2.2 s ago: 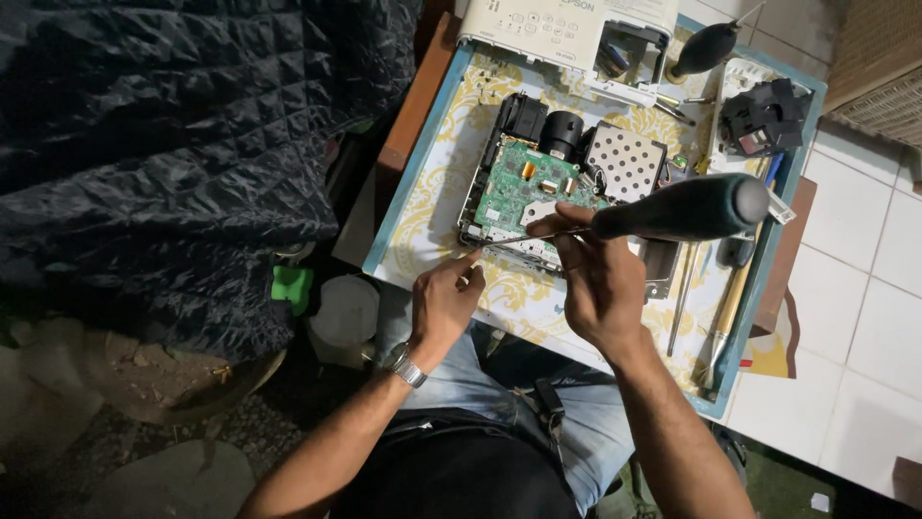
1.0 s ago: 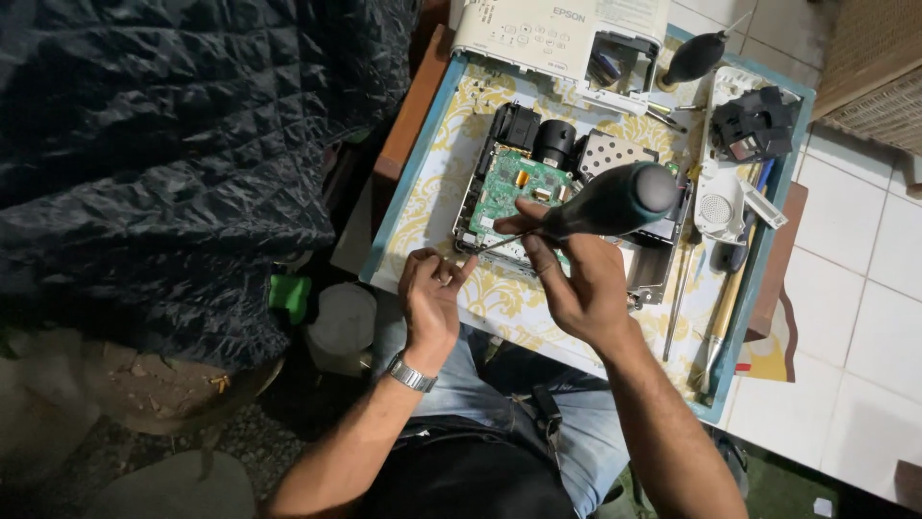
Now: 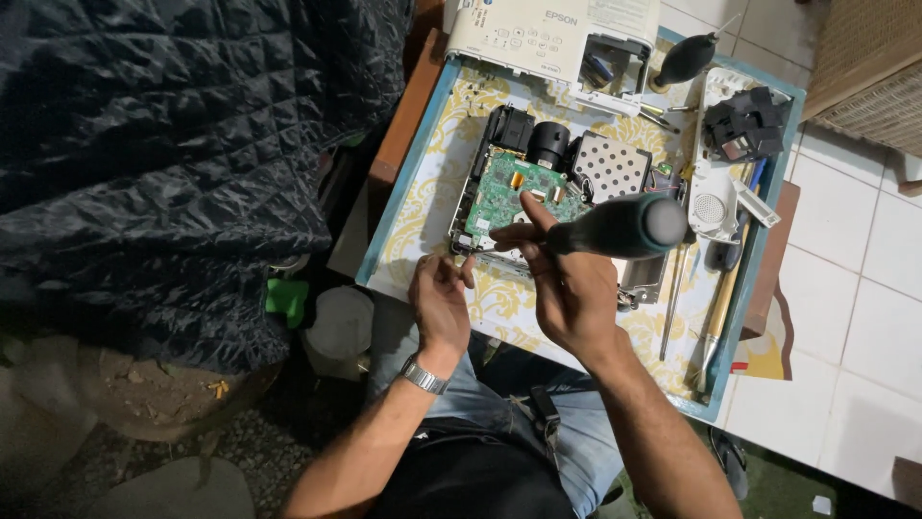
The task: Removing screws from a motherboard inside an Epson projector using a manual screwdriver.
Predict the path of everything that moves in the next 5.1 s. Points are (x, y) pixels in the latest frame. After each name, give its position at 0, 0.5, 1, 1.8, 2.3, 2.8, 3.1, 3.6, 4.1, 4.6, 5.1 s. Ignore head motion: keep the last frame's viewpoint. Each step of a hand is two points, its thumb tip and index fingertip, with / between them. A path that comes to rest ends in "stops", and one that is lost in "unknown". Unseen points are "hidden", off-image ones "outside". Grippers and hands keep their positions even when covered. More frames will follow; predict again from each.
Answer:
long screwdriver with dark green handle: (598, 231) (608, 228) (647, 215) (830, 259) (777, 305) (794, 297) (797, 272) (795, 273) (787, 258) (780, 257) (827, 254)
left hand: (437, 259)/(445, 271) (428, 254)/(435, 266) (447, 295)/(435, 283) (445, 266)/(444, 274) (438, 228)/(431, 228) (438, 221)/(433, 226) (439, 217)/(433, 219) (446, 159)/(445, 158) (461, 112)/(465, 110) (600, 267)/(619, 246) (627, 299)/(629, 293)
right hand: (530, 245)/(527, 196) (538, 247)/(531, 202) (562, 241)/(554, 200) (696, 269)/(697, 246) (675, 290)/(664, 283) (678, 284)/(672, 278) (679, 273)/(670, 270) (673, 272)/(671, 268) (674, 269)/(670, 263) (671, 270)/(671, 255) (859, 272)/outside

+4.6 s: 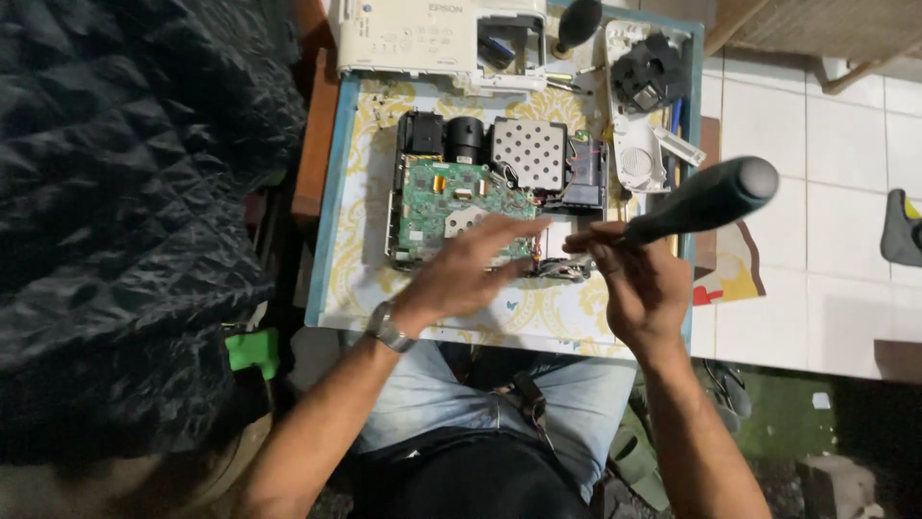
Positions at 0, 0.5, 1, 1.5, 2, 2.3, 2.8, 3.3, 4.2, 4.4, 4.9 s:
long screwdriver with dark green handle: (683, 209) (736, 205) (734, 213) (694, 209) (690, 240) (666, 224) (688, 217) (733, 234) (870, 256) (888, 271) (859, 222)
left hand: (528, 256)/(542, 229) (567, 277)/(568, 270) (573, 280)/(568, 273) (576, 274)/(579, 268) (587, 278)/(564, 279) (577, 272)/(567, 276) (573, 274)/(559, 280) (583, 280)/(569, 281) (518, 286)/(514, 297) (515, 286)/(516, 296) (507, 282)/(507, 275)
right hand: (589, 244)/(586, 230) (728, 222)/(802, 165) (726, 198)/(730, 180) (696, 243)/(620, 191) (573, 268)/(586, 245) (578, 255)/(569, 239) (597, 262)/(593, 235) (621, 265)/(624, 214) (710, 283)/(717, 260) (727, 285)/(729, 266) (737, 265)/(743, 253)

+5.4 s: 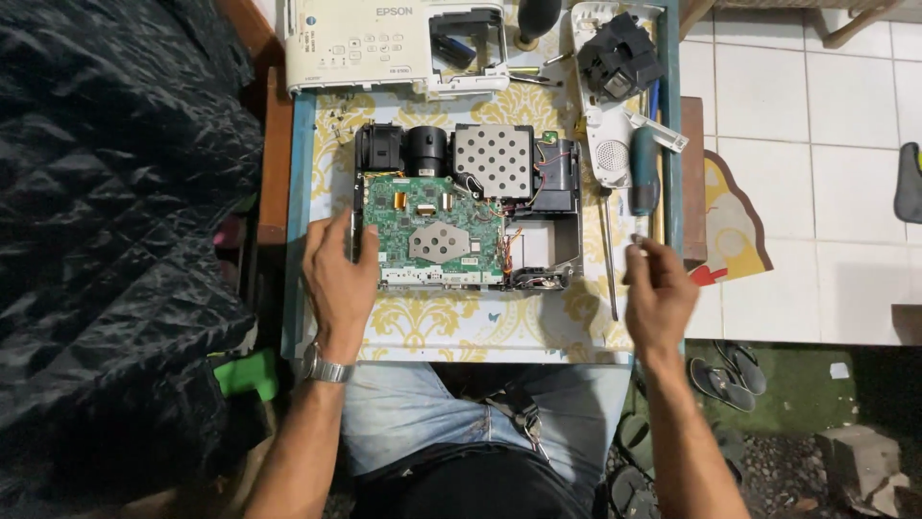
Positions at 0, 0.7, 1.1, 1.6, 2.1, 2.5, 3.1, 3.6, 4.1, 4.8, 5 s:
long screwdriver with dark green handle: (643, 185) (589, 164) (574, 162) (574, 162) (574, 162) (574, 162) (574, 162) (574, 162) (574, 162) (640, 130) (829, 189)
left hand: (367, 228)/(349, 211) (368, 229)/(364, 215) (365, 230)/(363, 221) (366, 229)/(364, 227) (367, 228)/(362, 227) (374, 228)/(364, 230) (371, 224)/(362, 226) (364, 237)/(361, 221) (364, 239)/(356, 224) (366, 239)/(357, 230) (373, 248)/(367, 234)
right hand: (636, 248)/(637, 238) (593, 225)/(598, 215) (589, 225)/(595, 214) (515, 258)/(520, 257) (496, 262)/(511, 261) (487, 262)/(503, 259) (491, 265)/(502, 261) (515, 296)/(511, 259) (583, 247)/(588, 231) (636, 270)/(625, 282) (728, 280)/(695, 264)

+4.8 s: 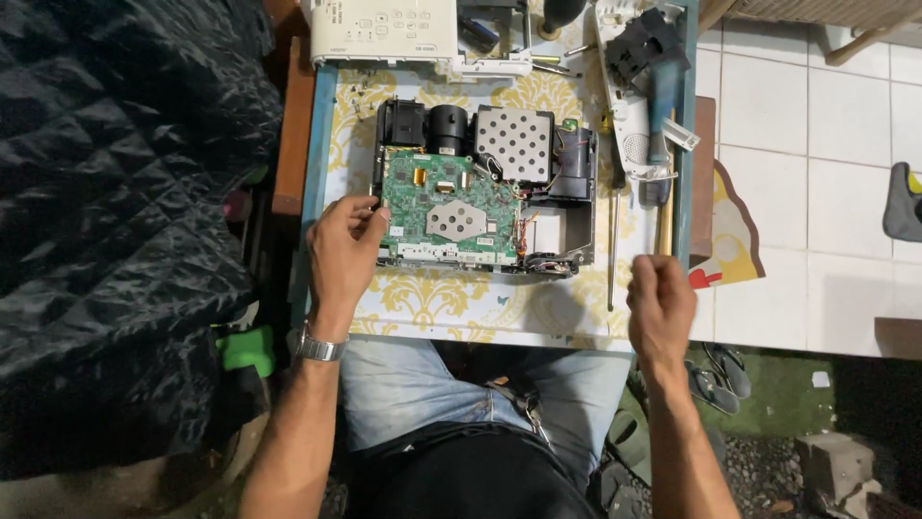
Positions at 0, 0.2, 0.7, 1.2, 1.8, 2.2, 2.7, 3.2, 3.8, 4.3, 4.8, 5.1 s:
long screwdriver with dark green handle: (661, 123) (853, 176) (663, 203) (624, 236) (620, 248) (594, 293) (564, 230) (573, 248) (635, 260) (584, 256) (584, 232) (606, 276)
left hand: (386, 213)/(377, 203) (394, 221)/(388, 207) (496, 275)/(522, 253) (481, 266)/(502, 259) (494, 267)/(500, 269) (507, 283)/(513, 293) (503, 263)/(503, 278) (520, 258)/(510, 271) (517, 269)/(507, 275) (510, 276)/(523, 269) (508, 275)/(516, 263) (502, 276)/(505, 270)
right hand: (648, 258)/(637, 270) (752, 259)/(720, 244) (687, 256)/(629, 186) (655, 264)/(588, 229) (673, 290)/(583, 237) (607, 283)/(525, 248) (556, 255)/(526, 234) (567, 273)/(539, 237) (525, 263)/(542, 261) (524, 275)/(535, 260) (523, 263)/(524, 254) (505, 279)/(520, 259)

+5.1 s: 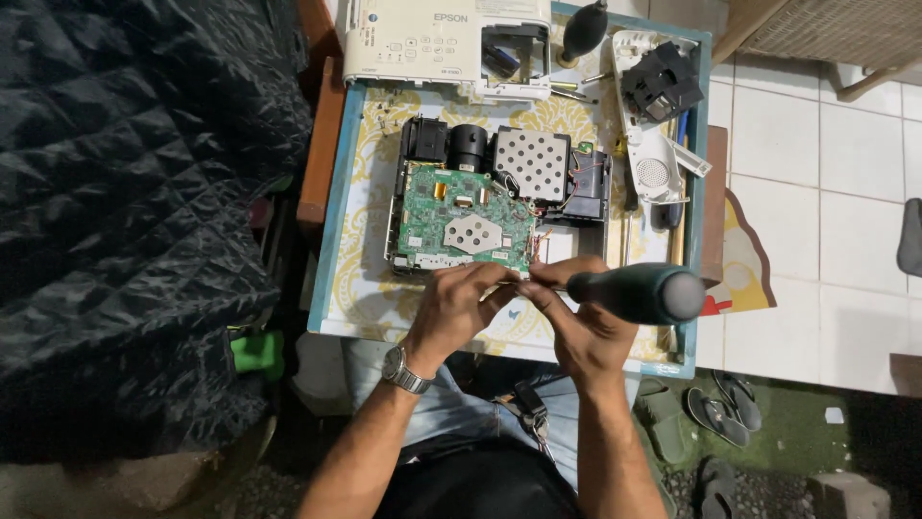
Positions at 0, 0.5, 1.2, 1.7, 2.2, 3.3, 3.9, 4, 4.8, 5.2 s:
long screwdriver with dark green handle: (619, 291) (600, 272) (643, 277) (652, 287) (662, 287) (640, 290) (659, 296) (658, 298) (690, 301) (730, 316)
left hand: (517, 287)/(520, 282) (520, 286)/(513, 272) (492, 310)/(498, 288) (491, 306)/(495, 285) (486, 304)/(495, 285) (485, 296)/(495, 286) (489, 292)/(498, 285) (489, 292)/(499, 285) (482, 291)/(491, 291) (473, 288)/(479, 293)
right hand: (521, 290)/(537, 270) (530, 284)/(535, 264) (545, 282)/(555, 258) (564, 286)/(562, 245) (570, 287)/(568, 250) (547, 285)/(550, 262) (565, 290)/(554, 264) (565, 290)/(553, 263) (578, 297)/(565, 268) (589, 301)/(582, 269)

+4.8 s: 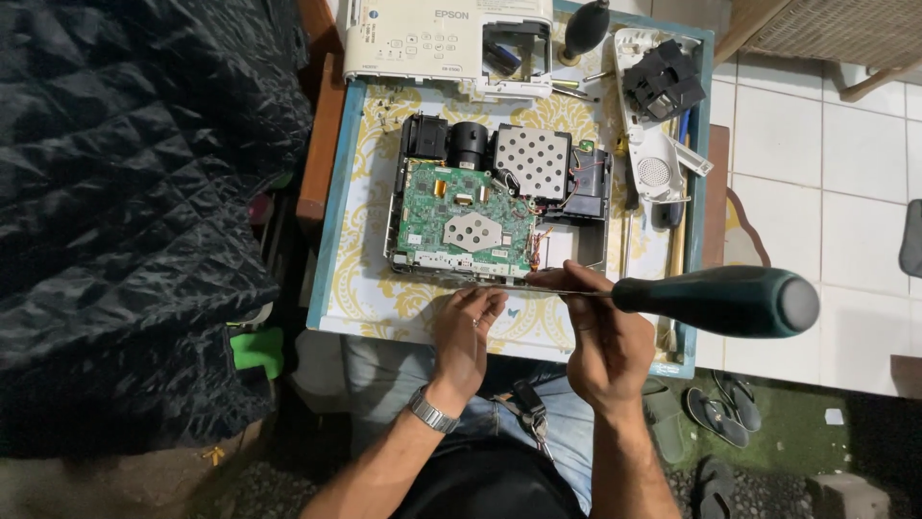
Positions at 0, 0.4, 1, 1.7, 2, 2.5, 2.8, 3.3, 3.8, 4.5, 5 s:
long screwdriver with dark green handle: (687, 298) (728, 315) (852, 312) (669, 222) (644, 215) (623, 207) stops
left hand: (480, 289)/(489, 288) (471, 285)/(478, 291) (419, 262)/(406, 255) (382, 126)/(382, 127) (375, 122)/(380, 115) (379, 192)/(382, 187) (399, 224)/(398, 228) (406, 230)/(399, 223) (402, 226)/(401, 217) stops
right hand: (576, 294)/(563, 265) (587, 299)/(580, 267) (776, 293)/(801, 277) (651, 283)/(663, 277) (634, 277)/(644, 269) (629, 262)/(634, 254) (627, 259)/(636, 254) (521, 290)/(526, 283) (521, 287)/(528, 283) (528, 284)/(527, 281) (528, 287)/(529, 282)

